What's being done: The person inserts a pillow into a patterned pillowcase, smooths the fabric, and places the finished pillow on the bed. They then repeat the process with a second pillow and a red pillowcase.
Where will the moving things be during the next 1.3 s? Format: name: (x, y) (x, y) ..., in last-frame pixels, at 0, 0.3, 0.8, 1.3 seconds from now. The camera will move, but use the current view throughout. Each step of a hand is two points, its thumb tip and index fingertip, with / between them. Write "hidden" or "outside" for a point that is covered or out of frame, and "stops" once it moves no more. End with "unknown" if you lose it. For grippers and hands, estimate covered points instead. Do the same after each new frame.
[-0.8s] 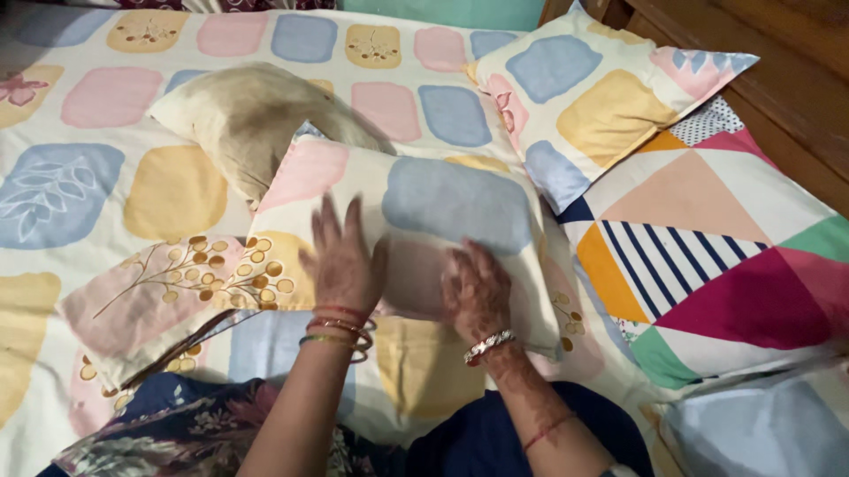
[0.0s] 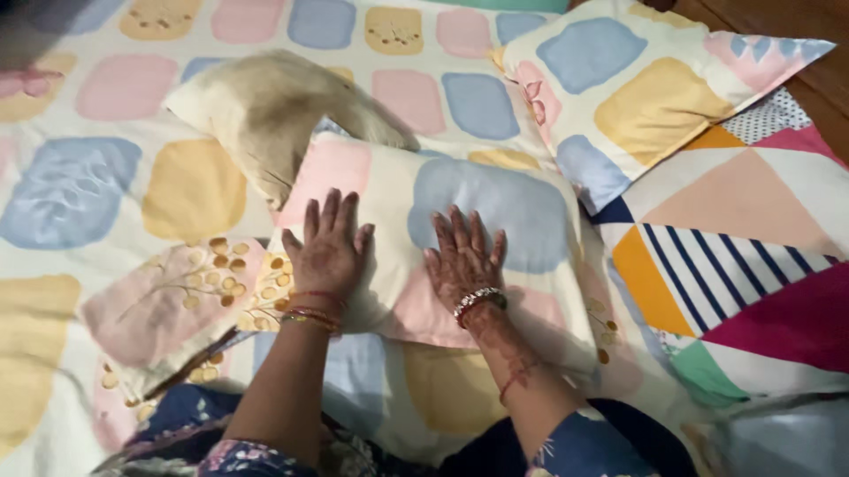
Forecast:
left hand: (366, 224)/(348, 191) (396, 215)/(389, 175) (452, 166)/(442, 160) (444, 172)/(427, 169)
right hand: (429, 248)/(439, 210) (436, 254)/(445, 216) (440, 269)/(451, 230) (433, 284)/(439, 244)

